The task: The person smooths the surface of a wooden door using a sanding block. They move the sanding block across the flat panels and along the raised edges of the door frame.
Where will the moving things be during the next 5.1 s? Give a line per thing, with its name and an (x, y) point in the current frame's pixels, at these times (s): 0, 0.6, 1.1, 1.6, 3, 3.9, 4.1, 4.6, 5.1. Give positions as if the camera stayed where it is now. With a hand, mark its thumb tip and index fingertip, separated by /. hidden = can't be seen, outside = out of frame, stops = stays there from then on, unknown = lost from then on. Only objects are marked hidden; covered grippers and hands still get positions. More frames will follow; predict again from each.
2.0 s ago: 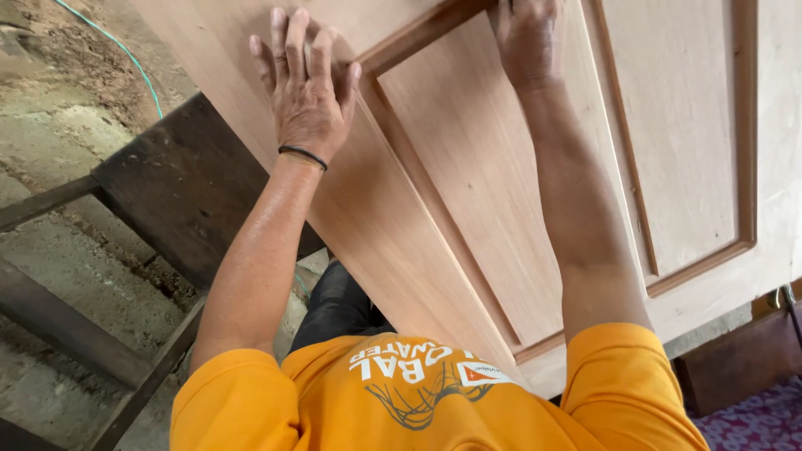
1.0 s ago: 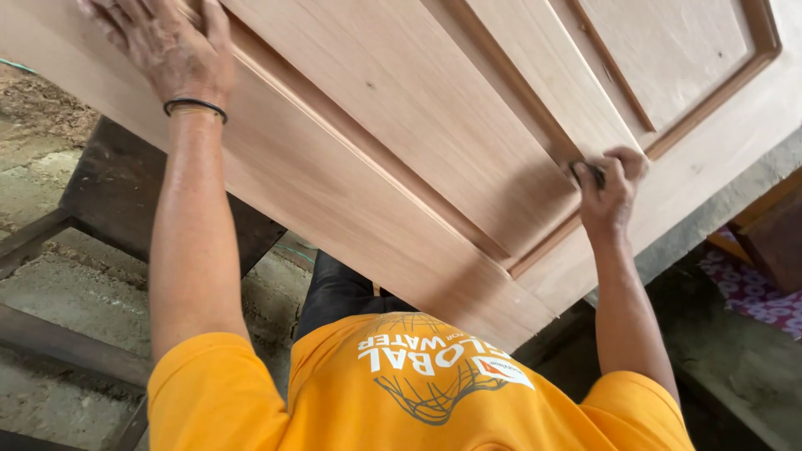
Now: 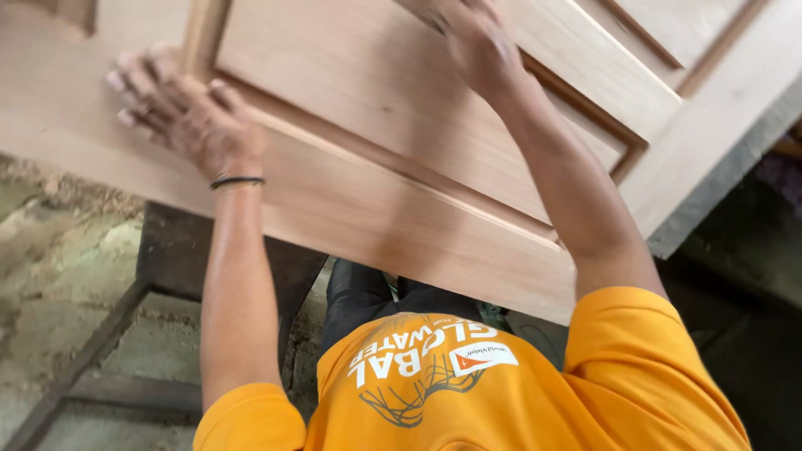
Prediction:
small dark sanding block: (527, 142) (591, 226) (590, 223) (580, 213) outside (215, 32) outside (233, 56) outside
left hand: (205, 82)/(147, 49) (195, 78)/(167, 63) (186, 74)/(135, 52) (299, 118)/(286, 97) outside (208, 25)/outside outside (245, 68)/(216, 35) outside

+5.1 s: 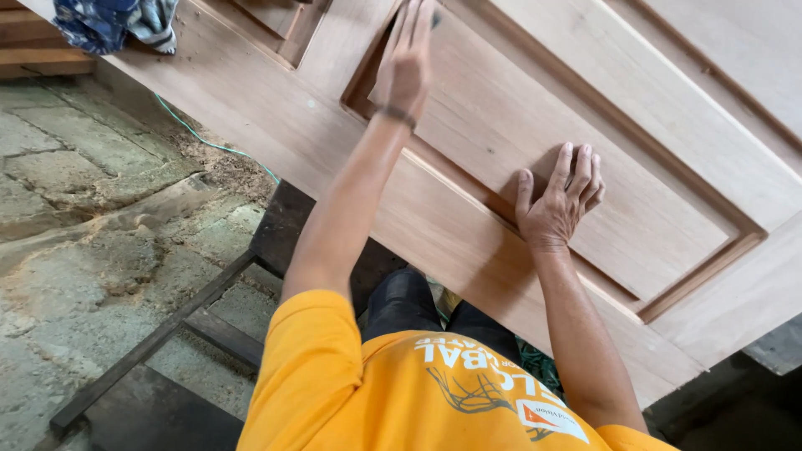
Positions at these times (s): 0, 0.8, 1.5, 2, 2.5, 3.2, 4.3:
small dark sanding block: (432, 19) (450, 1) (392, 76) (350, 98) (340, 98) (363, 29) (335, 109)
left hand: (411, 45)/(426, 9) (425, 26)/outside (379, 87)/(388, 64) (349, 113)/(345, 83) (343, 109)/(339, 79) (347, 51)/(350, 17) (337, 124)/(320, 101)

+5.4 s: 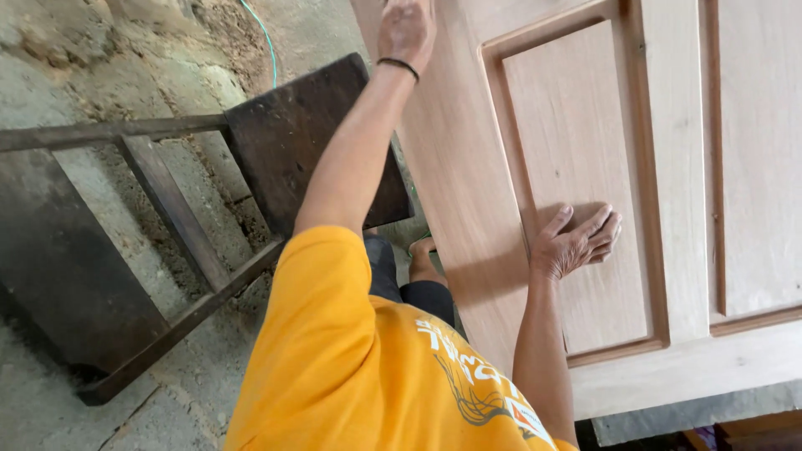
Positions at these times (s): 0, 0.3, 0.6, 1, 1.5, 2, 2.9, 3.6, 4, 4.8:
small dark sanding block: (436, 32) (429, 30) (403, 83) (397, 10) outside outside (462, 81) outside outside outside
left hand: (421, 11)/outside (414, 76)/(425, 48) (399, 89)/(395, 56) (392, 71)/(396, 38) outside outside (433, 67)/(455, 35) (491, 7)/outside outside (606, 5)/outside
right hand: (569, 208)/(609, 208) (569, 209)/(611, 208) (569, 209)/(609, 208) (570, 205)/(610, 204) (570, 204)/(611, 202) (571, 207)/(611, 206) (572, 202)/(613, 199) (578, 205)/(620, 202) (584, 209)/(626, 207) (581, 209)/(627, 209)

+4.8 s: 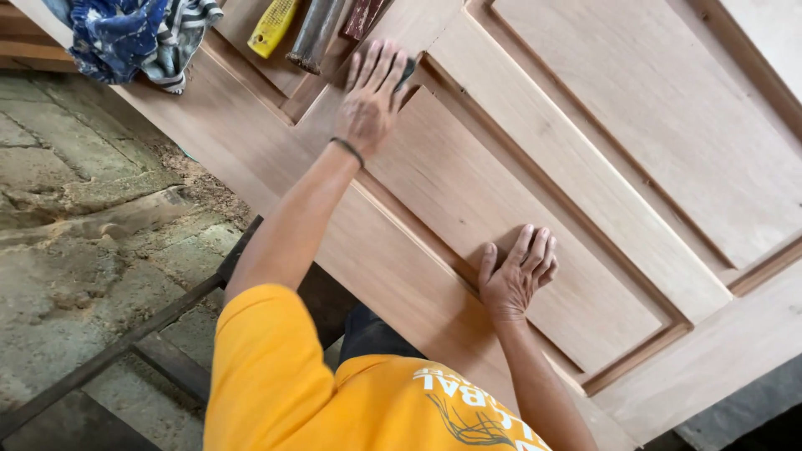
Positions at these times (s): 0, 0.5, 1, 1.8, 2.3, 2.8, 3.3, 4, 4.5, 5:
small dark sanding block: (405, 73) (440, 35) (451, 9) hidden hidden (534, 84) (562, 127) (718, 301) (722, 300) hidden
left hand: (401, 84)/(401, 52) (437, 49)/(436, 14) (445, 25)/outside outside outside (525, 90)/(543, 64) (556, 131)/(576, 107) (690, 294)/(732, 287) (708, 309)/(731, 291) unknown
right hand: (490, 247)/(530, 229) (490, 251)/(532, 230) (493, 250)/(532, 230) (494, 246)/(533, 226) (495, 247)/(534, 226) (493, 246)/(533, 227) (492, 248)/(530, 229) (691, 383)/(732, 394) (683, 388)/(728, 399) (676, 435)/(710, 428)

